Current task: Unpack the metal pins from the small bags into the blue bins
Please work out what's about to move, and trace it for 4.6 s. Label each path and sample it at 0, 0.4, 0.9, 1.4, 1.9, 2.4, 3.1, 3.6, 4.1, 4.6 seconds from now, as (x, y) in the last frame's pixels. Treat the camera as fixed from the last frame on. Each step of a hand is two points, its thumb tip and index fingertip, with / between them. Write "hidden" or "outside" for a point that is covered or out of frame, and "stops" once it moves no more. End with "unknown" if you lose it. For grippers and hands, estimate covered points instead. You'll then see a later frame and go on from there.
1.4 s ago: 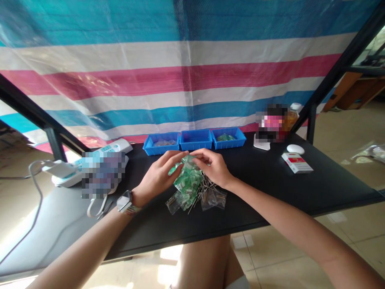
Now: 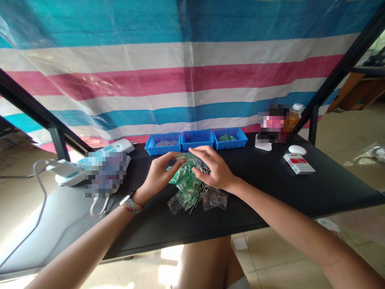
small green-tinted bag of pins: (188, 159) (185, 161) (203, 152) (217, 145) (229, 139) stops
small green-tinted bag of pins: hidden hidden (175, 174) (173, 178) (184, 165) (188, 160) (189, 158) (193, 157) (192, 160) (191, 162)
left hand: (185, 162)/(184, 157) (183, 161)/(188, 156) (184, 178)/(185, 170) (180, 190)/(189, 171) (178, 160)/(185, 159) (183, 161)/(188, 155) (185, 161)/(184, 146) (183, 165)/(189, 155) (184, 160)/(183, 162) (180, 153)/(183, 162)
right hand: (194, 168)/(188, 150) (197, 166)/(183, 162) (226, 135)/(224, 133) (212, 147)/(209, 151) (197, 167)/(182, 162) (193, 170)/(180, 170) (198, 166)/(181, 160) (195, 159)/(193, 144) (197, 165)/(193, 143) (200, 158)/(193, 157)

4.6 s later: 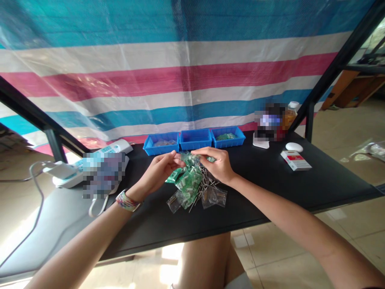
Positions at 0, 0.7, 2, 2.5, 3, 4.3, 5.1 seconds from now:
small green-tinted bag of pins: (189, 160) (225, 132) (227, 135) (227, 135) (227, 135) (227, 135) hidden
small green-tinted bag of pins: hidden (172, 170) (188, 158) (190, 159) (183, 151) (189, 160) (225, 136)
left hand: (177, 152)/(181, 160) (181, 164)/(183, 160) (180, 156)/(181, 156) (180, 163)/(186, 155) (181, 157)/(177, 163) (183, 162)/(183, 164) (182, 171)/(188, 167)
right hand: (198, 156)/(191, 156) (234, 127)/(236, 125) (195, 162)/(183, 157) (189, 161)/(192, 165) (198, 159)/(188, 146) (190, 162)/(188, 158) (234, 132)/(234, 125)

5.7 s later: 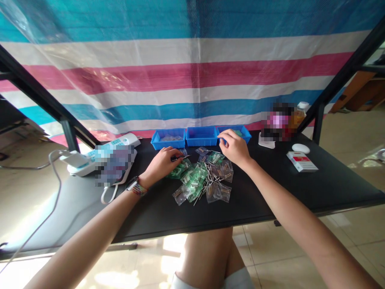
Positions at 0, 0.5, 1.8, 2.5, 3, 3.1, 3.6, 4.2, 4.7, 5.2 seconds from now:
thin metal pin: hidden hidden (195, 159) (193, 156) (194, 155) (194, 156) (195, 150) hidden hidden hidden
left hand: (181, 159)/(183, 156) (178, 160)/(181, 158) (193, 163)/(190, 162) (192, 158)/(186, 161) (190, 154)/(188, 163) (191, 154)/(187, 164) (188, 156)/(187, 159) (184, 160)/(184, 158) (181, 163)/(183, 161) (194, 162)/(190, 161)
right hand: (222, 140)/(217, 139) (216, 146)/(210, 147) (195, 160)/(196, 162) (197, 158)/(200, 158) (198, 158)/(203, 156) (198, 159)/(202, 158) (200, 150)/(204, 150) (210, 146)/(206, 146) (208, 150)/(203, 153) (194, 156)/(197, 160)

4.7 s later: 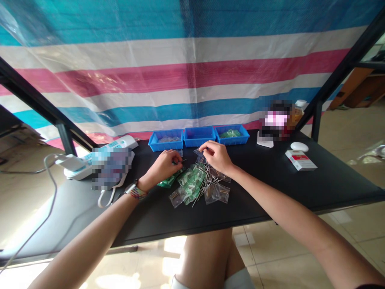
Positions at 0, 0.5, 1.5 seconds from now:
left hand: (179, 164)/(181, 162) (192, 163)/(188, 163) (190, 157)/(187, 161)
right hand: (205, 151)/(201, 154) (192, 157)/(194, 161) (194, 159)/(197, 158)

